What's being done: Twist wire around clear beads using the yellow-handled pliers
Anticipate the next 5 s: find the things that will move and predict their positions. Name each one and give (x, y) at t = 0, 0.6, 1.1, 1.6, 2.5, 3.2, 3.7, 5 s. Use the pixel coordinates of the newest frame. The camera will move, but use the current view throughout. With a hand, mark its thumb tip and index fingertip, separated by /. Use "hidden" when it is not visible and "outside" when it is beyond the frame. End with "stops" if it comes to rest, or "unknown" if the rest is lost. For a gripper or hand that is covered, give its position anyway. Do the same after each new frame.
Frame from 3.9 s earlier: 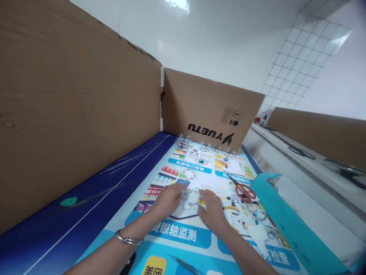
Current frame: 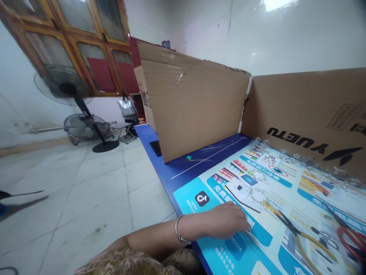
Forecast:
short thin wire: hidden hidden hidden hidden hidden (256, 235) (257, 231) (260, 211)
left hand: (240, 228)/(248, 231) (240, 235)/(244, 238) (240, 231)/(247, 232) (249, 227)/(248, 230) (251, 227)/(250, 235) (251, 226)/(251, 232) (249, 219)/(249, 224) (254, 204)/(257, 210)

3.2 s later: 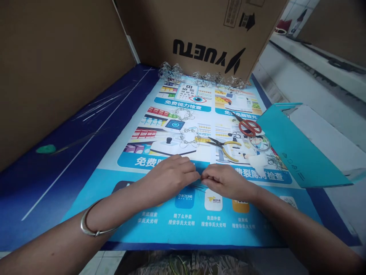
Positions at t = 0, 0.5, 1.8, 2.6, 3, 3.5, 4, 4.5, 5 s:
short thin wire: (201, 180) (201, 175) (197, 154) (195, 149) (195, 150) (187, 141) (181, 136) (184, 147) (188, 152)
small clear bead: hidden hidden hidden hidden hidden hidden (189, 138) (185, 150) (188, 152)
left hand: (193, 178)/(196, 180) (190, 171)/(192, 173) (189, 153)/(194, 155) (195, 146)/(194, 151) (195, 145)/(194, 150) (183, 139)/(182, 143) (179, 135)/(179, 140) (184, 141)/(182, 145) (186, 146)/(189, 151)
right hand: (205, 180)/(205, 184) (206, 177)/(206, 179) (203, 159)/(202, 161) (199, 147)/(200, 151) (199, 147)/(200, 150) (202, 145)/(197, 147) (192, 151)/(188, 142) (187, 152)/(188, 159) (190, 155)/(195, 166)

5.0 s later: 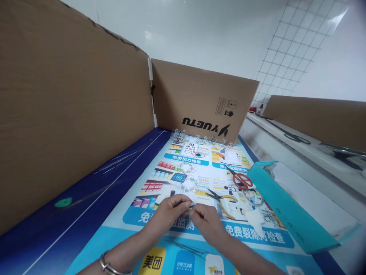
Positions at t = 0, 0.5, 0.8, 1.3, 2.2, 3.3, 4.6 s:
short thin wire: (192, 205) (189, 202) (188, 197) (198, 208) (195, 209) (197, 205) (196, 205)
small clear bead: (192, 206) (188, 200) (187, 195) (198, 209) (195, 210) (197, 206) (196, 205)
left hand: (191, 200)/(193, 205) (188, 197)/(188, 203) (186, 191)/(187, 197) (198, 204)/(199, 210) (193, 208)/(195, 212) (195, 206)/(194, 210) (194, 204)/(193, 209)
right hand: (193, 209)/(197, 221) (196, 214)/(196, 213) (221, 207)/(217, 193) (201, 215)/(200, 212) (198, 212)/(198, 215) (198, 205)/(199, 210) (199, 206)/(199, 208)

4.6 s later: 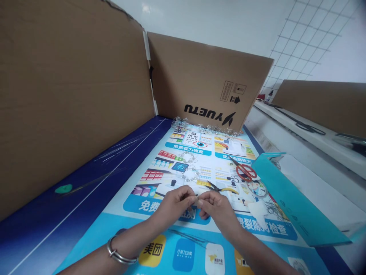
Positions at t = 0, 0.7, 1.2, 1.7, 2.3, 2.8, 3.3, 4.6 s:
yellow-handled pliers: (220, 190) (218, 194) (210, 200) (206, 203) (205, 206) (204, 206) (204, 207) (209, 212)
short thin wire: (197, 199) (193, 190) (188, 194) (187, 196) (187, 199) (187, 199) (187, 199) (191, 202)
left hand: (195, 197)/(193, 202) (192, 187)/(194, 188) (187, 185)/(188, 194) (187, 186)/(187, 194) (188, 189)/(187, 196) (188, 189)/(187, 196) (188, 190)/(187, 197) (192, 193)/(190, 200)
right hand: (200, 200)/(200, 201) (222, 201)/(217, 190) (207, 207)/(209, 198) (209, 209)/(208, 198) (209, 209)/(206, 199) (208, 210)/(206, 200) (207, 210)/(206, 201) (207, 215)/(218, 223)

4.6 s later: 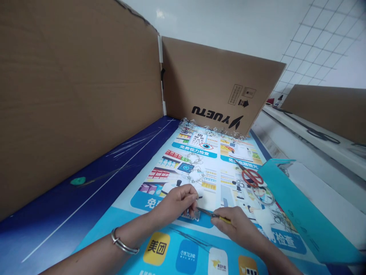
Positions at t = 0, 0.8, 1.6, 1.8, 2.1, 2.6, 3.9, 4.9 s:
yellow-handled pliers: (216, 216) (215, 211) (207, 216) (206, 217) (207, 217) (206, 216) (207, 216) (208, 219)
short thin wire: (198, 204) (195, 198) (192, 209) (192, 209) (192, 208) (196, 204) (193, 206) (197, 205)
right hand: (213, 219)/(224, 228) (216, 214)/(215, 205) (212, 218)/(208, 209) (212, 218)/(207, 210) (212, 218)/(208, 210) (212, 219)/(208, 210) (211, 219)/(208, 209) (207, 223)/(209, 216)

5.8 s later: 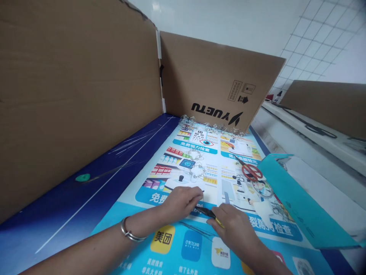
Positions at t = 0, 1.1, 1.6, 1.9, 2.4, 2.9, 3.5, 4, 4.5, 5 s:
yellow-handled pliers: (213, 215) (223, 210) (227, 214) (228, 209) (231, 194) (230, 187) (227, 183) (228, 183) (229, 182) (233, 182)
short thin wire: (199, 202) (206, 200) (209, 202) (209, 198) (216, 189) (214, 183) (211, 179) (211, 179) (213, 179) (218, 178)
small clear bead: hidden (205, 198) (208, 201) (208, 197) (214, 189) (213, 183) (210, 179) (210, 180) (212, 179) (216, 178)
left hand: (199, 196)/(201, 200) (207, 195)/(209, 198) (211, 197)/(211, 201) (206, 190)/(206, 188) (192, 172)/(190, 172) (189, 168)/(193, 167) (192, 173)/(199, 171) (191, 173)/(195, 171) (187, 172)/(192, 170) (206, 208)/(205, 201)
right hand: (211, 219)/(213, 215) (222, 214)/(222, 212) (224, 218)/(226, 218) (226, 212)/(227, 215) (232, 195)/(234, 197) (231, 188)/(232, 192) (227, 185)/(230, 189) (228, 184)/(230, 188) (230, 183)/(233, 187) (234, 183)/(236, 185)

